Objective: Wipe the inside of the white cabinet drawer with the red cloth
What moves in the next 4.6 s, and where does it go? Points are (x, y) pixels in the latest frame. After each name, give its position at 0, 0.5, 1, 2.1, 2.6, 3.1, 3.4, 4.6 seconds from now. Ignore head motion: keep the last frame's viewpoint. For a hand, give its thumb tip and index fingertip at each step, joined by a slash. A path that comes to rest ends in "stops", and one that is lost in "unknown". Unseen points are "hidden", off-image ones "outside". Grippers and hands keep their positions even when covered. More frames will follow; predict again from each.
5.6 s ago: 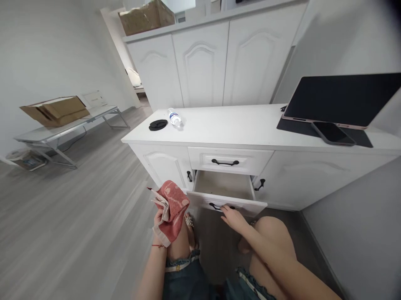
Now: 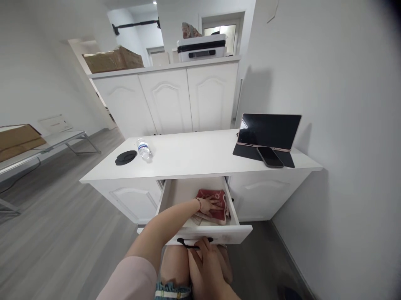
red patterned cloth: (213, 206) (206, 189) (189, 189) (181, 213) (198, 212) (216, 211) (212, 208) hidden
left hand: (212, 219)/(222, 209) (210, 198)/(213, 192) (194, 198)/(198, 188) (177, 234)/(189, 223) unknown
right hand: (195, 249)/(194, 246) (196, 251)/(192, 247) (195, 249)/(192, 245) (195, 249)/(193, 248) (196, 249)/(193, 246) (196, 250)/(192, 244) (214, 250)/(207, 241) (221, 219)/(221, 214)

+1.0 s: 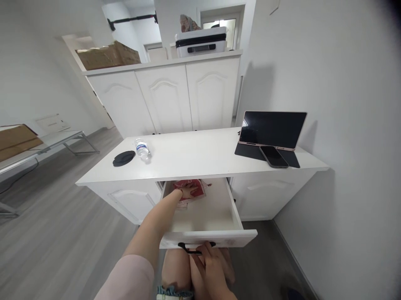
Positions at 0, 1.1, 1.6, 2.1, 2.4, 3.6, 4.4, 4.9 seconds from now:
red patterned cloth: (190, 190) (181, 216) (199, 214) (217, 213) (214, 210) hidden (169, 216) (208, 215)
white drawer with black handle: (200, 225) (200, 226) (199, 228) (198, 228) (197, 231) (195, 219) (198, 214) (195, 212)
left hand: (194, 199)/(198, 189) (178, 238)/(190, 225) unknown
right hand: (197, 254)/(194, 250) (197, 254)/(195, 254) (198, 255)/(194, 252) (198, 256)/(194, 250) (217, 257)/(209, 247) (224, 224)/(223, 218) (242, 207)/(237, 201) (247, 205)/(246, 193)

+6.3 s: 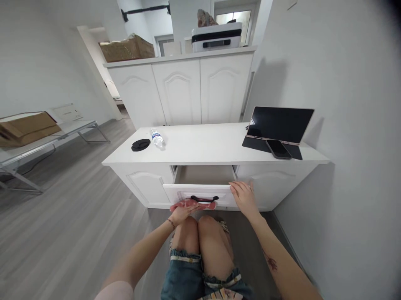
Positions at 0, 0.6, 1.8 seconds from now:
red patterned cloth: (202, 201) (178, 193) (180, 184)

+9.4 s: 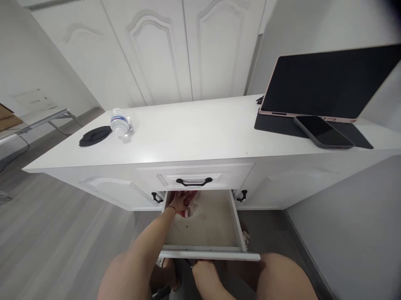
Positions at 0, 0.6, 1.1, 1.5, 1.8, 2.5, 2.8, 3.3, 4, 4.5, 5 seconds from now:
red patterned cloth: (185, 203) (186, 217) (186, 233) (150, 238) (109, 286) (161, 220) (171, 216) (184, 215) (205, 216) (224, 216) (226, 218)
white drawer with black handle: hidden (202, 237) (202, 239) (202, 242) (201, 239) (198, 215) (199, 212) (203, 213) (196, 213) (198, 215) (199, 213)

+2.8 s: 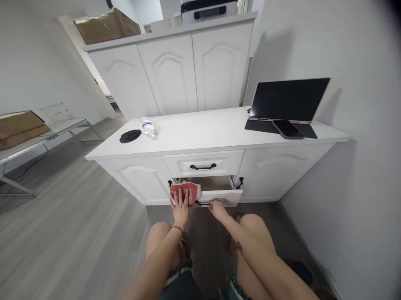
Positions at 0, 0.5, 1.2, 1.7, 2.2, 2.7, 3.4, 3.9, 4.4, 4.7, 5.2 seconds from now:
red patterned cloth: (185, 193) (195, 194) (212, 194) (226, 196) (228, 198) (224, 200) (210, 202) (187, 201) (181, 198) (184, 195) (205, 194)
left hand: (187, 203)/(188, 190) (194, 204)/(196, 190) (210, 205)/(215, 190) (227, 206)/(234, 194) (233, 207)/(239, 201) (230, 209)/(234, 203) (209, 209)/(216, 205) (188, 208)/(195, 205) (179, 204)/(188, 198) (183, 201)/(191, 194) (207, 201)/(215, 195)
right hand: (210, 207)/(207, 204) (209, 218)/(207, 202) (227, 204)/(224, 207) (242, 186)/(239, 184) (243, 186)/(242, 185) (238, 185)/(236, 184) (227, 187)/(228, 180) (223, 187)/(224, 181) (227, 189)/(228, 183) (231, 188)/(231, 184) (232, 189)/(231, 188)

